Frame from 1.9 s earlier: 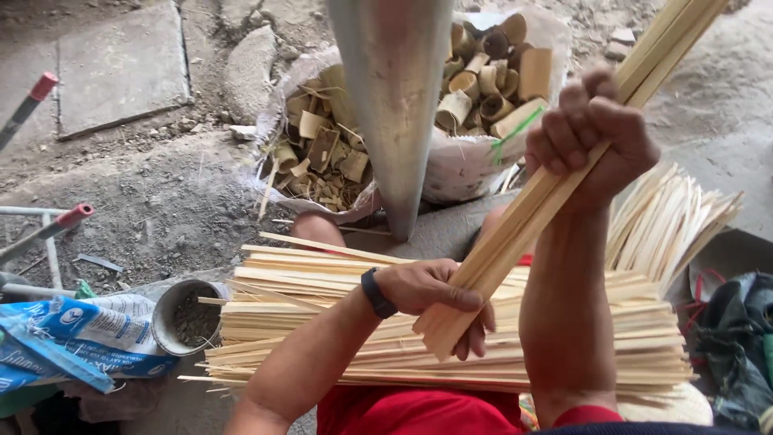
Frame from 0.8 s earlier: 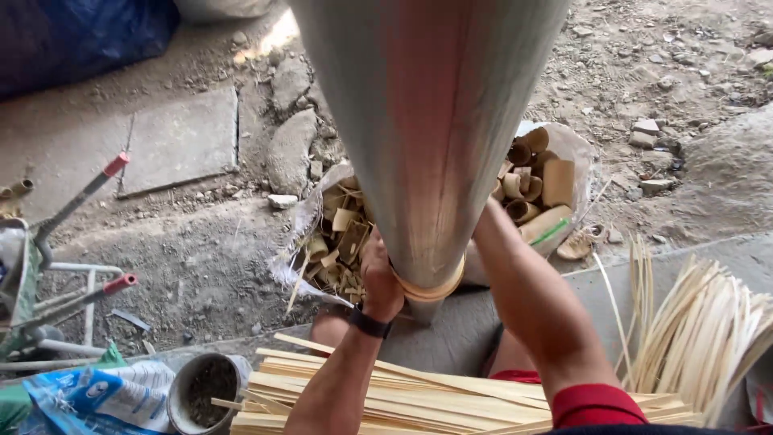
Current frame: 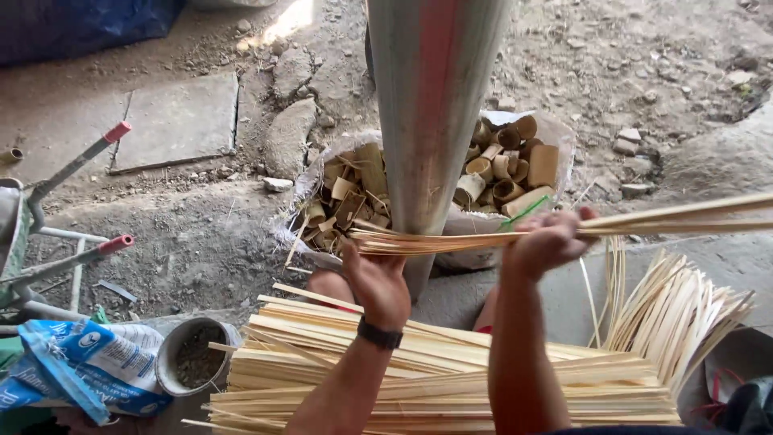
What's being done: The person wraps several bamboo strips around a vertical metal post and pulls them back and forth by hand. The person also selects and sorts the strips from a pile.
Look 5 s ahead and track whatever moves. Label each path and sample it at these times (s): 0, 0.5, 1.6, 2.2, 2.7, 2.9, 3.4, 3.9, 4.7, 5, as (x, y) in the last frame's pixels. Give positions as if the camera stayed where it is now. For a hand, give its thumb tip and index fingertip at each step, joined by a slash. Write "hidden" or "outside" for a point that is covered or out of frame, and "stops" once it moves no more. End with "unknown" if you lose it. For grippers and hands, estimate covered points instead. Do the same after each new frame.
bundle of thin bamboo strips: (592, 227) (458, 248) (480, 239) (470, 259) (465, 253) (443, 267) (399, 254) (390, 234) (353, 231) (322, 229)
left hand: (347, 251)/(361, 233) (377, 206)/(375, 188) (370, 187)/(372, 191) (408, 197)/(410, 194) (375, 208)/(370, 195) (395, 203)/(401, 196) (345, 213)/(345, 209) (359, 185)/(365, 188) (354, 197)/(357, 190) (350, 219)/(345, 210)
right hand: (561, 217)/(589, 205) (495, 149)/(500, 137) (466, 116)/(467, 110) (481, 123)/(480, 114) (562, 183)/(569, 171) (533, 136)/(532, 126) (524, 209)/(537, 197) (501, 133)/(502, 128) (480, 182)/(466, 194) (460, 218)/(441, 245)

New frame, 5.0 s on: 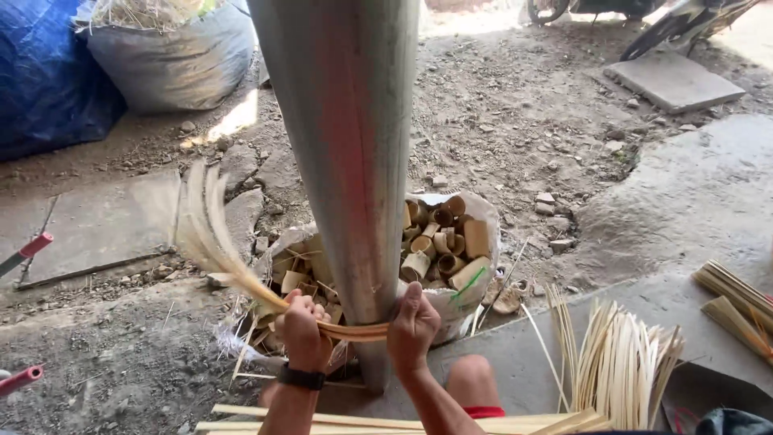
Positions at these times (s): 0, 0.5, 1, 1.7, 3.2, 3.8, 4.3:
bundle of thin bamboo strips: (278, 304) (342, 324) (352, 321) (160, 349) (619, 376) hidden hidden
bundle of thin bamboo strips: hidden hidden hidden hidden hidden (409, 384) (509, 322)
left hand: (307, 293)/(302, 284) (342, 268)/(354, 268) (358, 253)/(372, 251) (305, 338)/(281, 341) (384, 403)/(371, 410) (390, 392)/(379, 391) (434, 361)/(426, 372)
right hand: (416, 285)/(400, 312) (416, 290)/(382, 274) (409, 289)/(387, 272) (358, 387)/(371, 337) (643, 423)/(654, 431) (671, 393)/(668, 385) (446, 428)/(441, 415)

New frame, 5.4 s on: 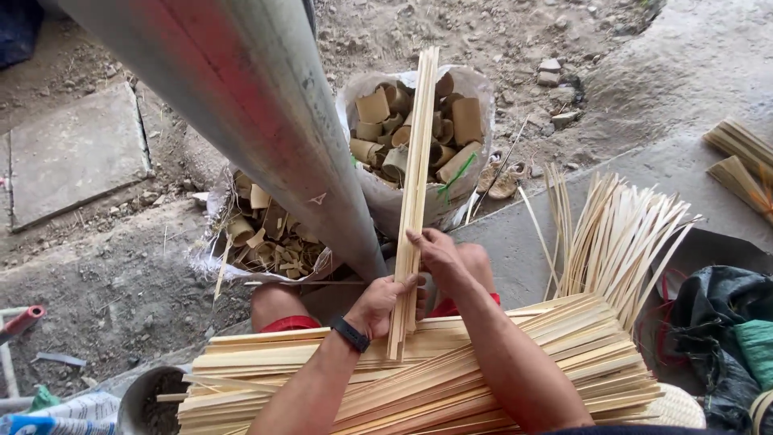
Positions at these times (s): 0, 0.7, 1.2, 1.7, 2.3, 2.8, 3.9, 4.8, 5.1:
left hand: (414, 276)/(421, 285) (414, 280)/(415, 278) (407, 279)/(408, 275) (410, 282)/(412, 278) (411, 282)/(413, 278) (409, 279)/(410, 278) (406, 280)/(410, 282) (411, 284)/(412, 281) (406, 279)/(406, 279)
right hand: (409, 233)/(407, 241) (420, 240)/(417, 241) (423, 241)/(420, 241) (421, 243)/(420, 244) (425, 242)/(418, 242) (424, 241)/(419, 242) (418, 248)/(415, 254) stops

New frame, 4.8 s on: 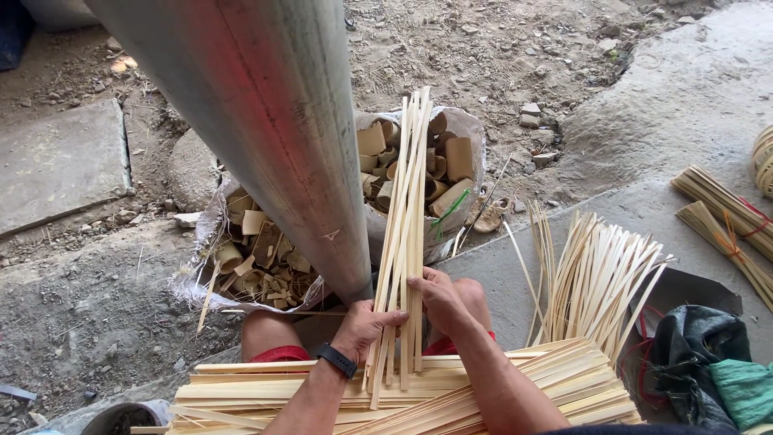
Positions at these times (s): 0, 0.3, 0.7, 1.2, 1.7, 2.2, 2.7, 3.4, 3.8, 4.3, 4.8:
left hand: (404, 312)/(404, 309) (398, 306)/(398, 307) (394, 307)/(400, 310) (396, 311)/(399, 310) (395, 307)/(399, 306) (397, 306)/(399, 309) (402, 298)/(406, 294) (393, 299)/(394, 300) (413, 309)/(405, 309) (399, 302)/(399, 303) (403, 306)/(403, 301)

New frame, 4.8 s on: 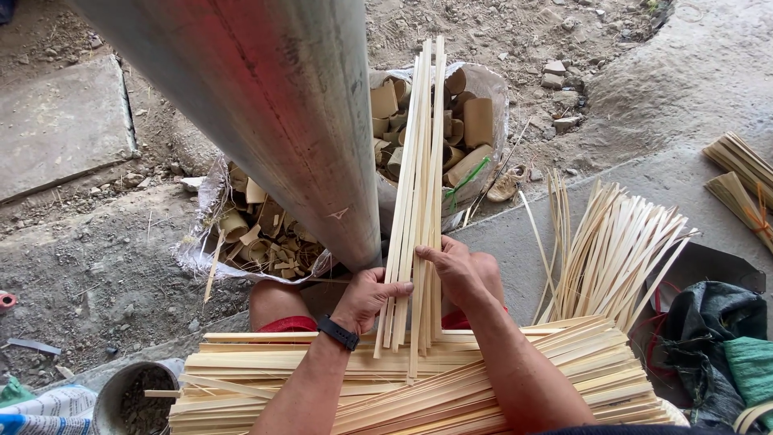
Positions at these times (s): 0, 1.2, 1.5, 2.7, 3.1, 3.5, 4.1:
bundle of thin bamboo strips: (419, 203) (426, 204) (426, 201) (611, 197) (609, 208) (669, 251) (544, 202)
left hand: (410, 284)/(410, 278) (417, 302)/(394, 258) (439, 302)/(404, 268) (513, 315)/(514, 297) (511, 316)/(506, 302) (496, 386)/(499, 379) (294, 246)/(329, 237)
right hand: (418, 246)/(417, 244) (420, 248)/(414, 242) (414, 245)/(409, 240) (584, 249)/(566, 235) (563, 264)/(548, 267) (726, 233)/(689, 221) (544, 175)/(542, 194)

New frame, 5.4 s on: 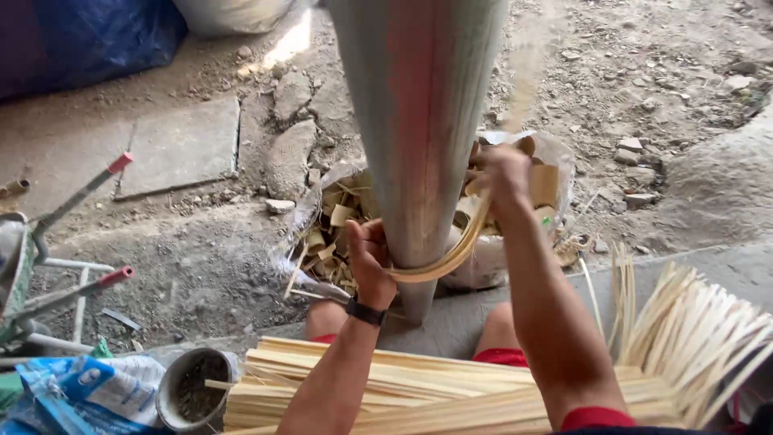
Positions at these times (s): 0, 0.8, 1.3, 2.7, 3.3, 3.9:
bundle of thin bamboo strips: (481, 217) (479, 226) (543, 241) (422, 280) (409, 296) (380, 290)
left hand: (348, 224)/(391, 217) (369, 219)/(377, 209) (339, 242)/(348, 256) (355, 224)/(358, 224) (380, 240)/(390, 241) (349, 244)/(349, 237)
right hand: (490, 154)/(481, 154) (490, 166)/(482, 168) (525, 225)/(525, 229) (440, 178)/(437, 178) (417, 179)/(412, 170) (538, 216)/(536, 213)

